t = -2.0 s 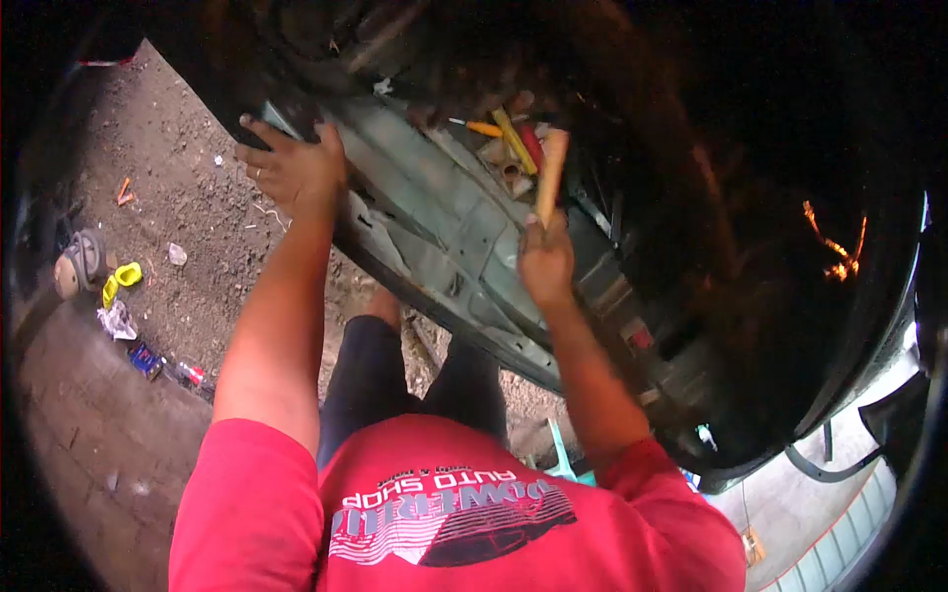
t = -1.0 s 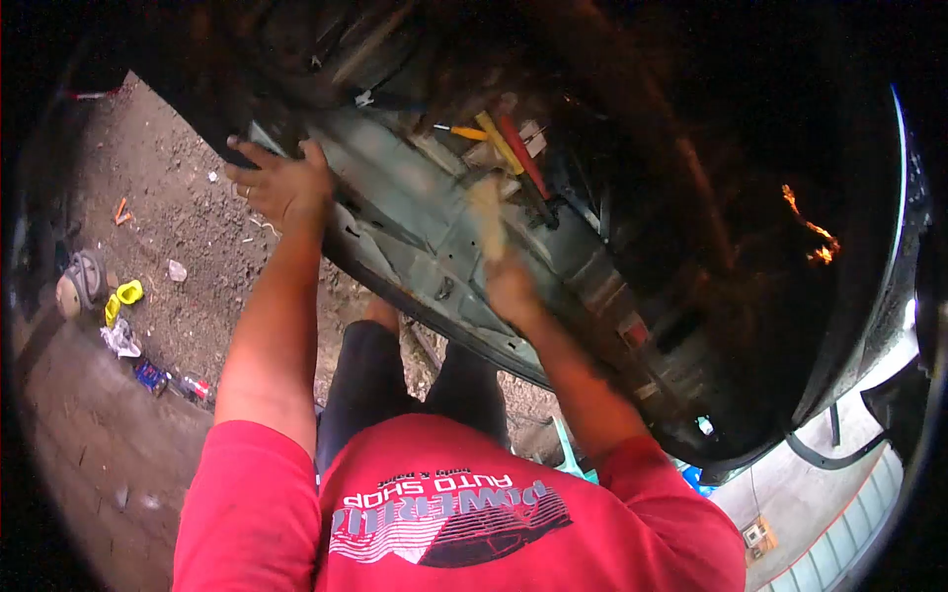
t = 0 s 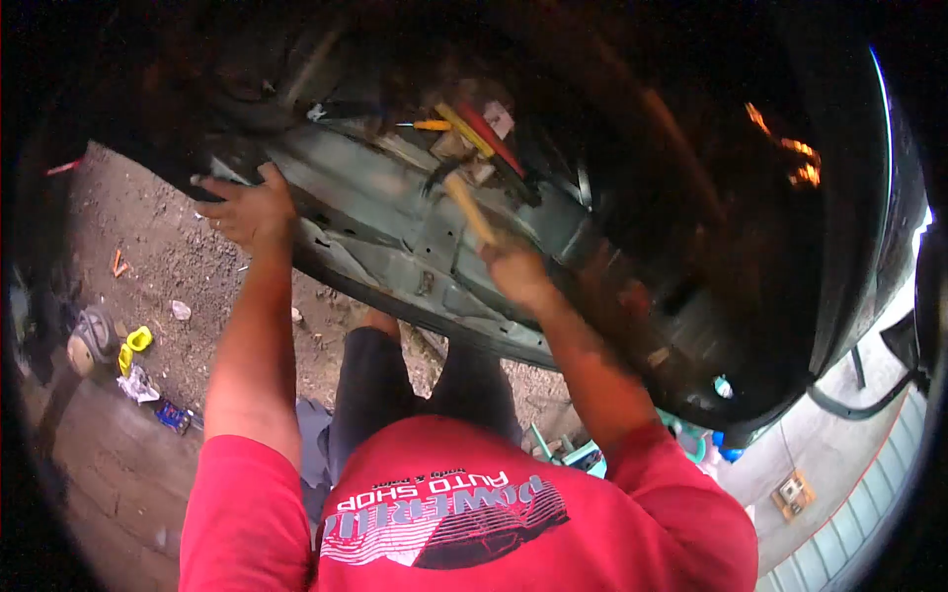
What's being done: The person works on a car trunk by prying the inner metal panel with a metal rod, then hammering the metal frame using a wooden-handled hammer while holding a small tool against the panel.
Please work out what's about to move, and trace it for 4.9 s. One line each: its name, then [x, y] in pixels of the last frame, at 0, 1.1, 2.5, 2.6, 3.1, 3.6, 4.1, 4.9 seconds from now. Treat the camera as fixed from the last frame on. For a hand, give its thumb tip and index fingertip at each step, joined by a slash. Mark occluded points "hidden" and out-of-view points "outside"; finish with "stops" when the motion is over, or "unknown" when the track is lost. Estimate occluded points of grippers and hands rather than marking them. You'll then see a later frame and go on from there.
wooden-handled hammer: [472, 213] [571, 235] [597, 261] [527, 255] [550, 237] [536, 250] [556, 258] [518, 253]
left hand: [263, 163]/[192, 184] [259, 164]/[191, 189] [313, 187]/[248, 197] stops
right hand: [486, 253]/[492, 249] [567, 273]/[579, 263] [538, 268]/[540, 267] [536, 267]/[537, 263] [550, 269]/[548, 254] [548, 264]/[551, 260] [541, 269]/[544, 261] [531, 266]/[539, 262]

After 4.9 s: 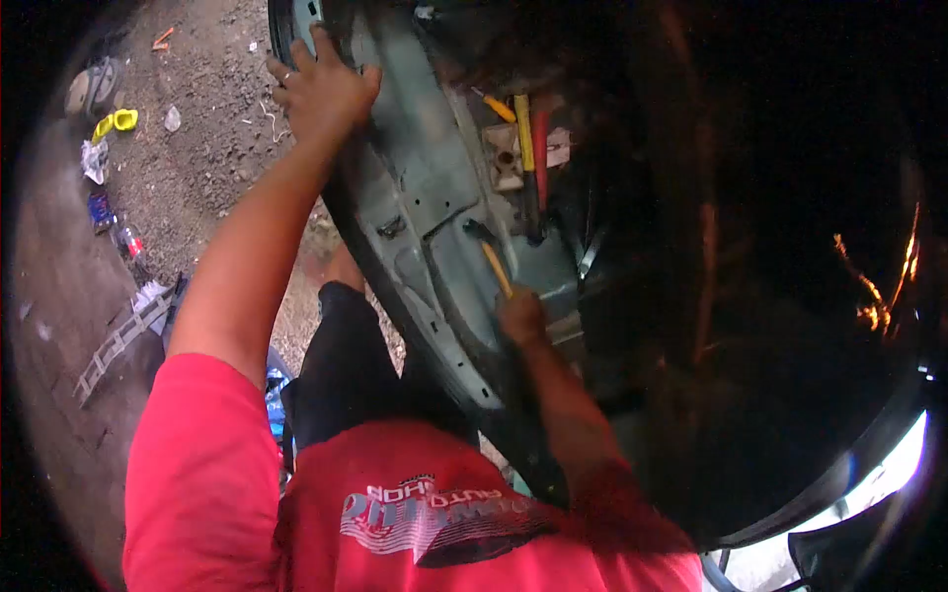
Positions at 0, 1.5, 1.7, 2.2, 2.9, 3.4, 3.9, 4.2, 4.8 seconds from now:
wooden-handled hammer: [496, 268] [517, 310] [531, 311] [493, 280] [566, 179] [499, 166] [514, 135] [560, 149] [466, 135]
left hand: [367, 64]/[314, 25] [368, 65]/[314, 26] [368, 64]/[315, 25] [367, 65]/[314, 25] [370, 58]/[314, 22] [371, 57]/[312, 23] [348, 57]/[310, 25] [357, 22]/outside [364, 27]/[362, 15]
right hand: [500, 288]/[509, 290] [521, 333]/[527, 326] [519, 332]/[526, 329] [497, 304]/[504, 311] [551, 213]/[557, 207] [490, 202]/[506, 182] [492, 168]/[503, 163] [519, 179]/[528, 179] [463, 164]/[483, 165]

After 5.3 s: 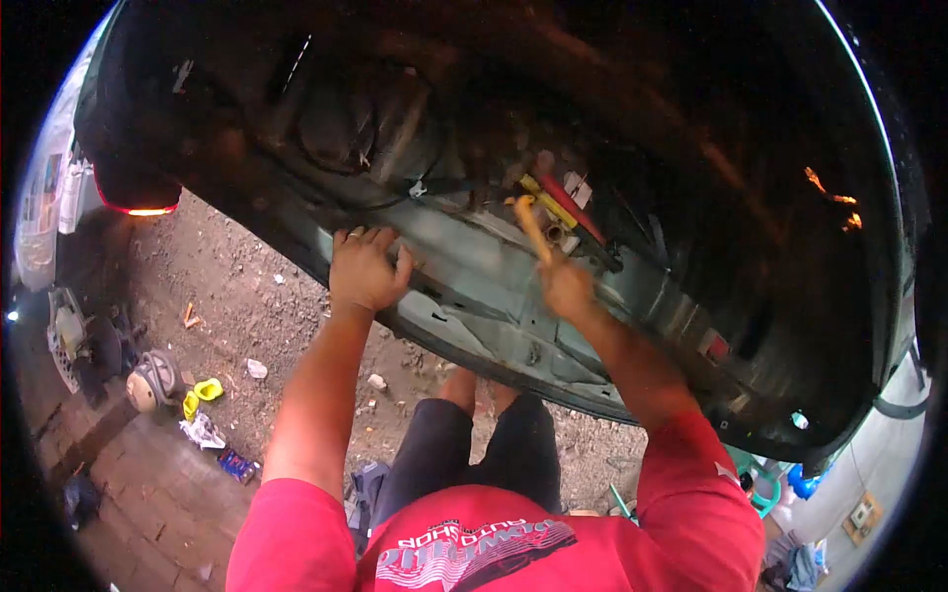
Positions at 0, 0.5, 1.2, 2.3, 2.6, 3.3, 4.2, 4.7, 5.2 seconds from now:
wooden-handled hammer: [533, 234] [564, 228] [575, 267] [456, 351] [453, 345] [464, 353] [461, 359] [449, 339] [508, 367]
right hand: [537, 261]/[551, 253] [557, 269]/[566, 261] [574, 287]/[584, 274] [478, 330]/[475, 332] [475, 333]/[471, 334] [483, 331]/[479, 328] [479, 333]/[471, 335] [480, 323]/[475, 315] [535, 365]/[535, 365]

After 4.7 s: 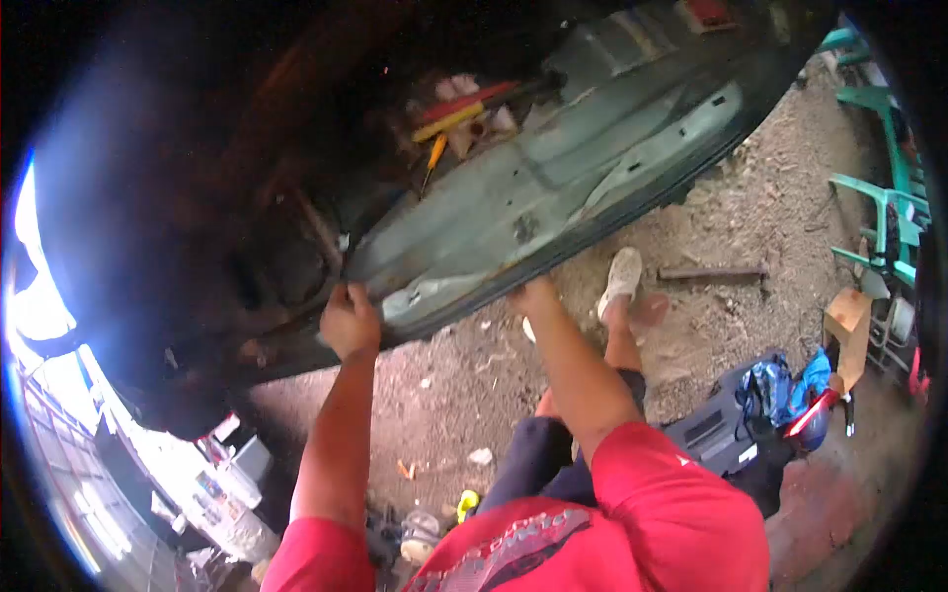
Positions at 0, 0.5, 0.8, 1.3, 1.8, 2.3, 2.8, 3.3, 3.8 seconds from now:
wooden-handled hammer: [517, 293] [573, 258] [593, 253] [601, 250] [676, 372] [542, 64] [530, 10] [558, 93] [543, 84]
left hand: [355, 289]/[351, 296] [350, 282]/[349, 288] [352, 282]/[348, 288] [352, 282]/[349, 289] [352, 288]/[349, 291] [400, 251]/[388, 259] [398, 254]/[387, 258] stops
right hand: [522, 253]/[514, 252] [594, 228]/[591, 229] [602, 226]/[601, 223] [609, 231]/[609, 236] [713, 412]/[699, 385] [597, 91]/[590, 73] [556, 40]/[550, 21] [574, 63]/[571, 47] [576, 80]/[576, 68]

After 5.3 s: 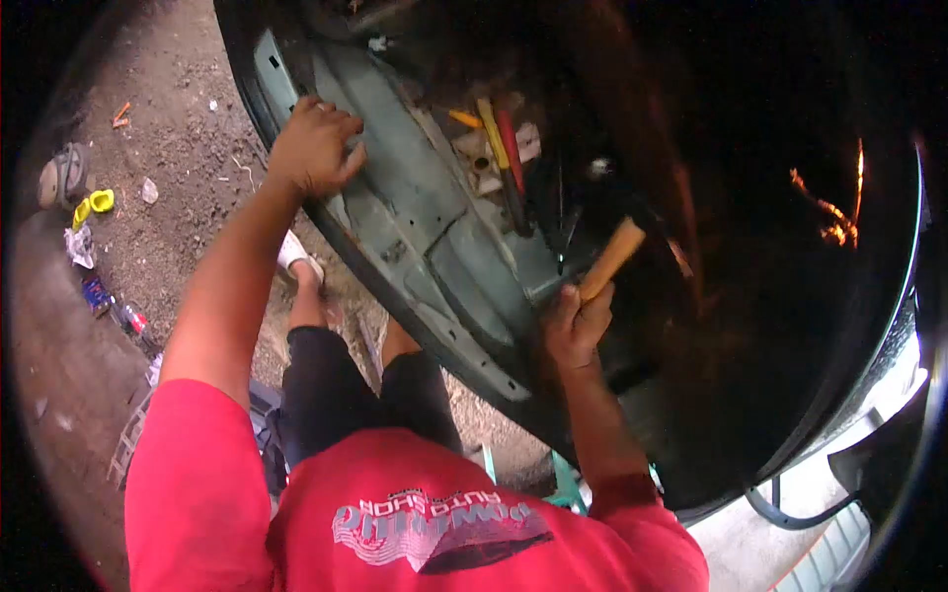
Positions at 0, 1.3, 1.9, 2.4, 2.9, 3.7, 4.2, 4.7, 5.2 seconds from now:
wooden-handled hammer: [609, 260] [506, 274] [556, 282] [527, 289] [543, 293] [532, 312] [553, 280] [496, 347] [599, 275]
right hand: [556, 282]/[569, 275] [522, 300]/[532, 291] [528, 299]/[535, 295] [529, 326]/[536, 316] [525, 331]/[531, 328] [542, 372]/[546, 320] [534, 358]/[554, 308] [515, 382]/[525, 342] [541, 349]/[550, 326]

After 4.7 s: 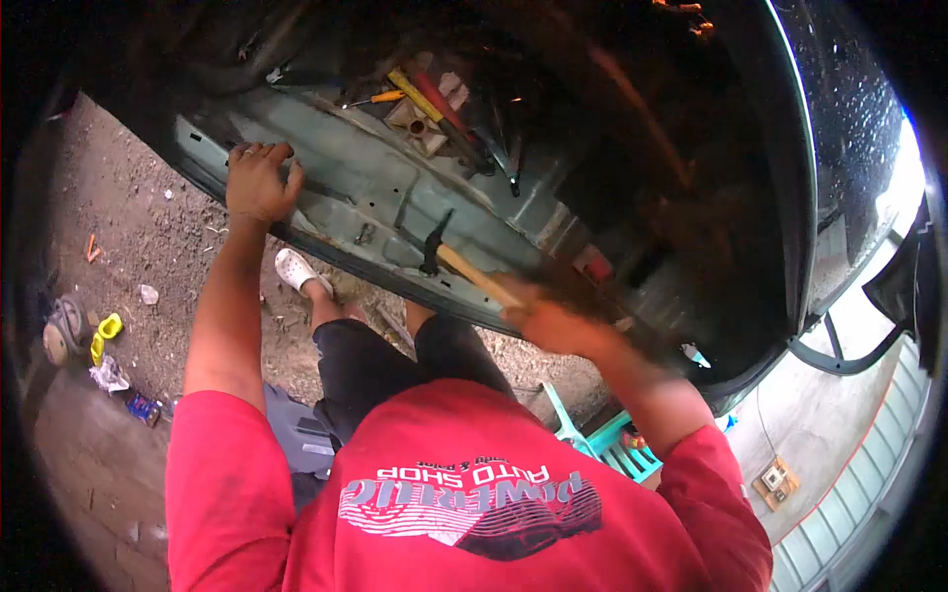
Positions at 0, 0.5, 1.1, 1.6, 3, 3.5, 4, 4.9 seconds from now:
wooden-handled hammer: [476, 277] [536, 175] [513, 252] [531, 287] [431, 52] [431, 71] [309, 196] [453, 205]
left hand: [294, 161]/[284, 154] [294, 161]/[285, 153] [296, 164]/[287, 155] [301, 163]/[293, 156] [127, 239]/[129, 224] [129, 255]/[130, 240] [133, 257]/[133, 242] [320, 121]/[324, 110]
right hand: [505, 302]/[501, 263] [509, 261]/[513, 239] [526, 300]/[529, 286] [551, 322]/[539, 284] [413, 103]/[408, 119] [361, 155]/[371, 165] [309, 240]/[328, 253] [436, 243]/[444, 248]

